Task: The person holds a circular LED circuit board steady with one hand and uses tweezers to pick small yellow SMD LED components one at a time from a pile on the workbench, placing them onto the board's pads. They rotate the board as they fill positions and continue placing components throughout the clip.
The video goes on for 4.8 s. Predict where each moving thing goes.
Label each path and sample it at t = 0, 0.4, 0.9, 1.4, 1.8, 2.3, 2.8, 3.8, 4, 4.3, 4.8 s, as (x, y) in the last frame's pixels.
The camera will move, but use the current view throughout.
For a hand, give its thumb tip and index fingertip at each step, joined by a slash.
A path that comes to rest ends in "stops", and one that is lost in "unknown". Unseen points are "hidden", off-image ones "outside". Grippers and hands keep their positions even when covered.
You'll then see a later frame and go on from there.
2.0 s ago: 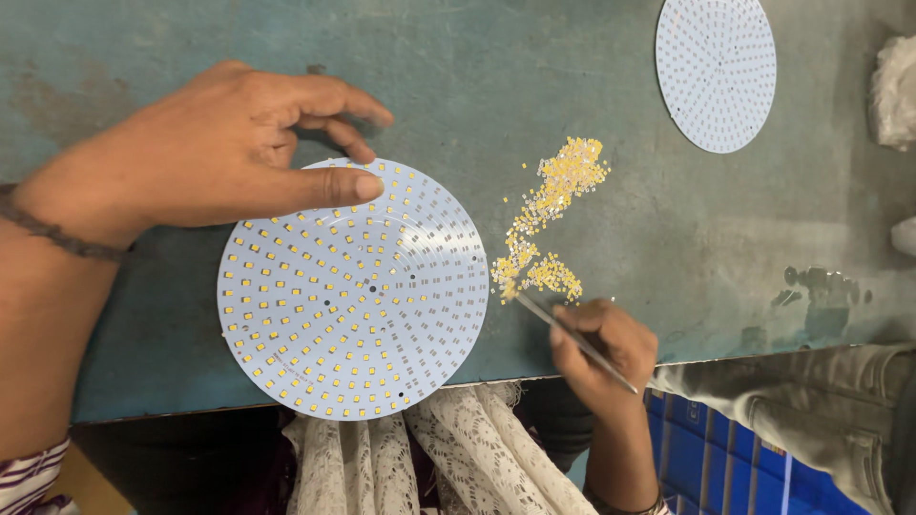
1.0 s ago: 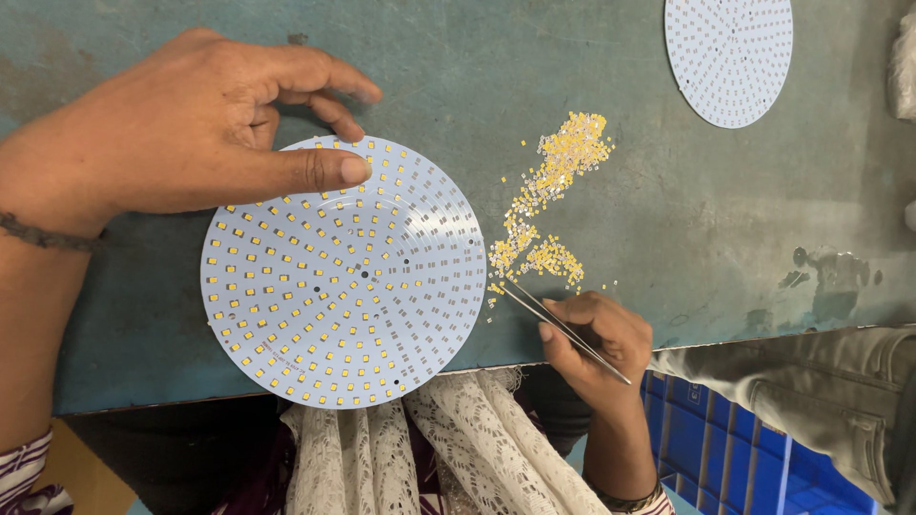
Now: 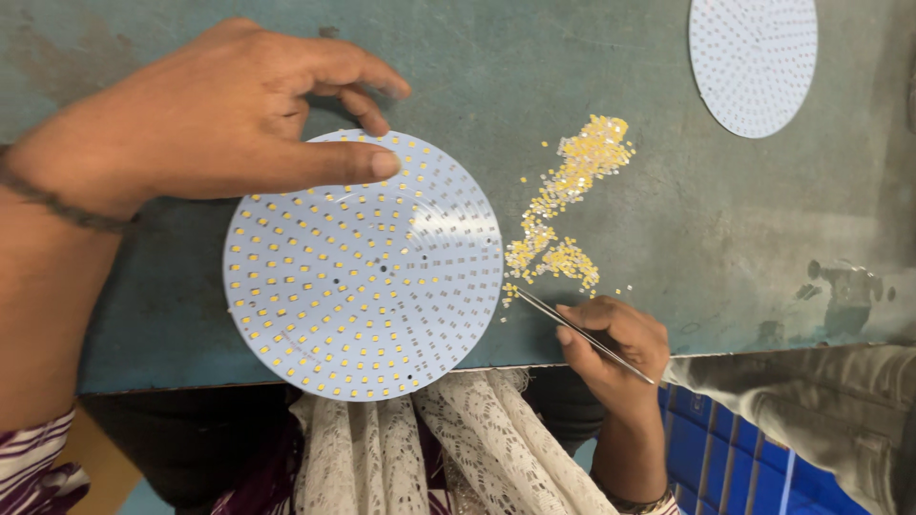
metal tweezers: (587, 338) (547, 314) (608, 331) (603, 327) (585, 330) (557, 323) (604, 317) (600, 313) (562, 305) (550, 292) (611, 305)
left hand: (384, 178)/(387, 92) (395, 178)/(401, 87) (386, 177)/(388, 96) (383, 182)/(382, 99) (392, 179)/(393, 93) (398, 177)/(396, 88) (387, 181)/(389, 96) (393, 180)/(395, 92) (400, 177)/(403, 87) (401, 173)/(403, 80) (398, 175)/(399, 87)
right hand: (554, 325)/(569, 323) (522, 316)/(532, 303) (584, 316)/(597, 316) (576, 316)/(591, 314) (552, 319)/(570, 318) (530, 322)/(545, 315) (580, 308)/(594, 308) (565, 302)/(581, 302) (538, 305)/(551, 297) (528, 296)/(532, 280) (581, 291)/(591, 287)

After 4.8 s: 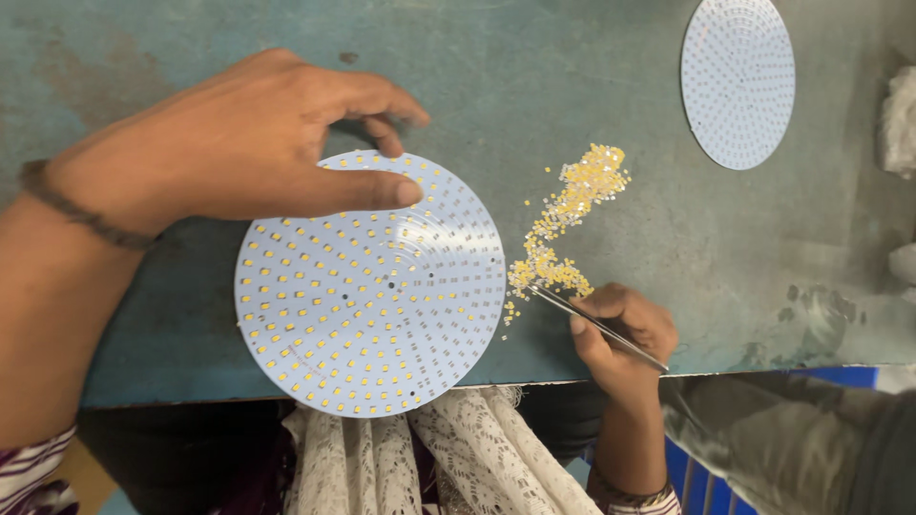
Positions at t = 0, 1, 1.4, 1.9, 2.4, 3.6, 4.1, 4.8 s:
metal tweezers: (600, 328) (600, 340) (598, 341) (609, 339) (587, 340) (614, 352) (608, 355) (596, 344)
left hand: (407, 204)/(408, 118) (397, 213)/(389, 129) (396, 211)/(392, 127) (401, 215)/(401, 126) (406, 209)/(410, 118) (398, 216)/(388, 132) (396, 214)/(398, 128) (401, 217)/(400, 129)
right hand: (572, 313)/(581, 310) (577, 329)/(587, 323) (575, 332)/(586, 322) (584, 326)/(594, 320) (561, 332)/(574, 328) (592, 336)/(600, 332) (577, 343)/(588, 342) (564, 334)/(578, 333)

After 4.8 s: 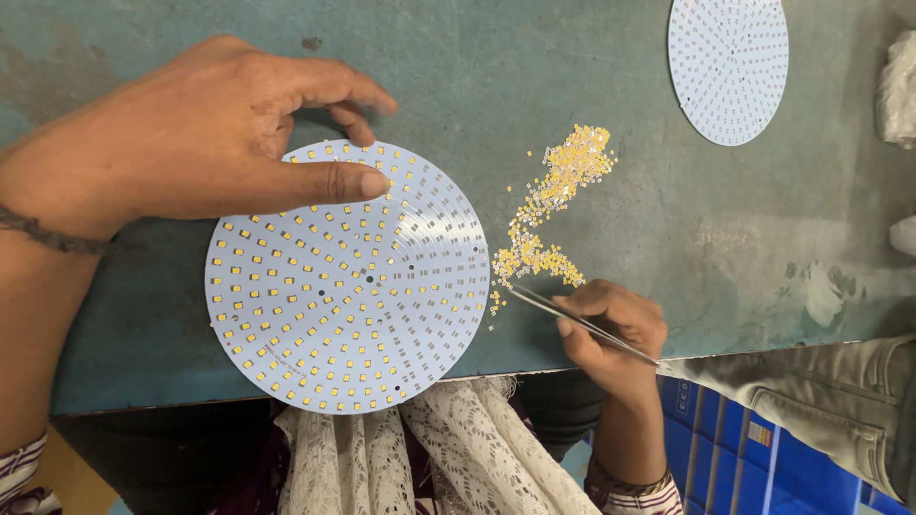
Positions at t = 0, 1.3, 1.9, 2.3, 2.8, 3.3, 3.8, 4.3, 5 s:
metal tweezers: (584, 325) (584, 327) (560, 350) (579, 340) (580, 340) (553, 336) (578, 337) (573, 333) (585, 329)
right hand: (552, 316)/(566, 315) (554, 317)/(568, 318) (537, 345)/(553, 340) (555, 336)/(572, 330) (556, 334)/(574, 333) (526, 334)/(541, 330) (552, 333)/(571, 330) (542, 326)/(556, 323) (557, 324)/(574, 325)

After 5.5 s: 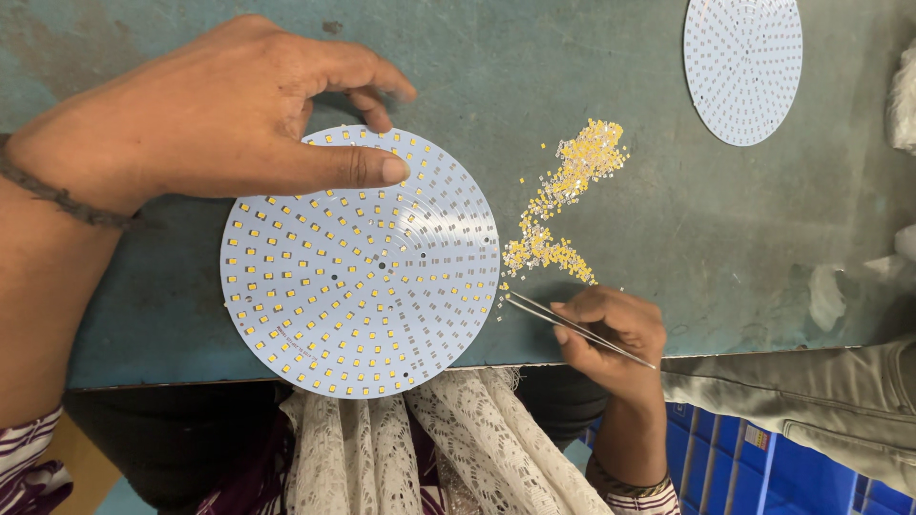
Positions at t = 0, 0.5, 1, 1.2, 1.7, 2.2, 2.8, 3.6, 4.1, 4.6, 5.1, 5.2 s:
metal tweezers: (582, 330) (586, 331) (565, 357) (560, 360) (614, 300) (588, 355) (584, 364) (557, 363) (550, 349) (595, 336) stops
right hand: (557, 323)/(574, 323) (557, 321)/(574, 323) (537, 347)/(557, 347) (532, 350)/(552, 350) (589, 283)/(598, 276) (563, 343)/(581, 344) (556, 356)/(574, 351) (528, 356)/(549, 353) (527, 343)/(546, 343) (571, 326)/(583, 320) stops

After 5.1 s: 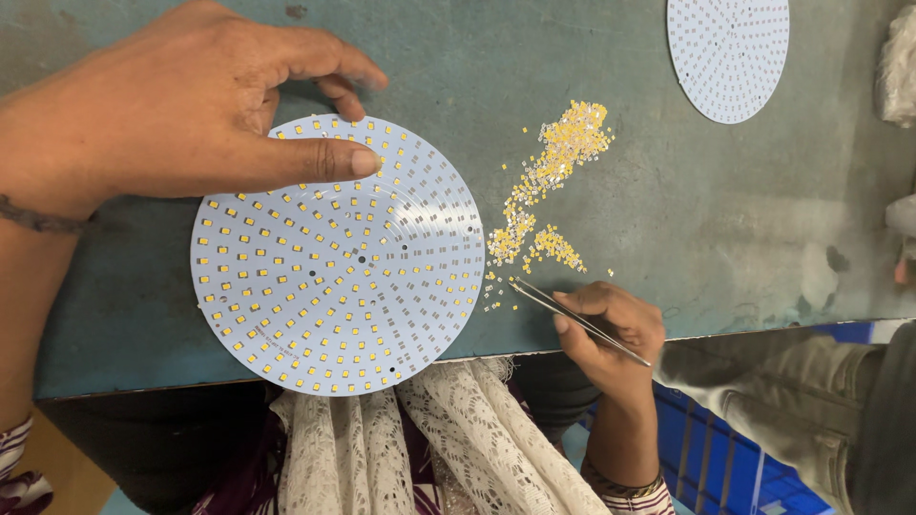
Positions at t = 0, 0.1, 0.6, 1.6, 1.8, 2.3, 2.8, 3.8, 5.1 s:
metal tweezers: (581, 322) (582, 322) (533, 332) (563, 353) (560, 350) (572, 346) (539, 371) (569, 362) (514, 377)
right hand: (557, 316)/(569, 309) (556, 314)/(569, 309) (504, 328)/(521, 325) (539, 340)/(557, 341) (538, 339)/(556, 338) (548, 333)/(559, 332) (516, 352)/(533, 354) (548, 350)/(564, 347) (488, 361)/(504, 357)

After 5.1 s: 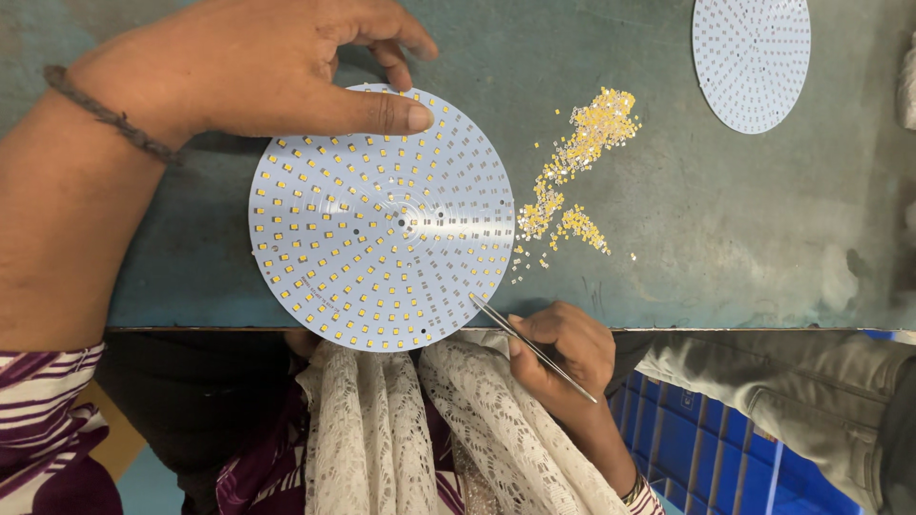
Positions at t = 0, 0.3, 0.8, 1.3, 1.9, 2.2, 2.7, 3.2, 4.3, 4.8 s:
metal tweezers: (534, 348) (572, 330) (583, 323) (590, 327) (548, 317) (554, 325) (586, 302) (580, 314) (542, 311) (577, 307)
left hand: (413, 128)/(412, 48) (407, 135)/(413, 56) (398, 136)/(399, 62) (402, 135)/(402, 59) (421, 134)/(421, 56) (419, 132)/(421, 56) (410, 136)/(413, 64) (412, 136)/(415, 63) (429, 134)/(428, 52) (425, 138)/(432, 55)
right hand: (509, 332)/(525, 329) (552, 311)/(562, 310) (564, 309)/(579, 307) (564, 311)/(578, 308) (526, 311)/(542, 308) (525, 314)/(545, 315) (573, 283)/(581, 277) (556, 302)/(568, 300) (518, 302)/(534, 300) (551, 292)/(561, 288)

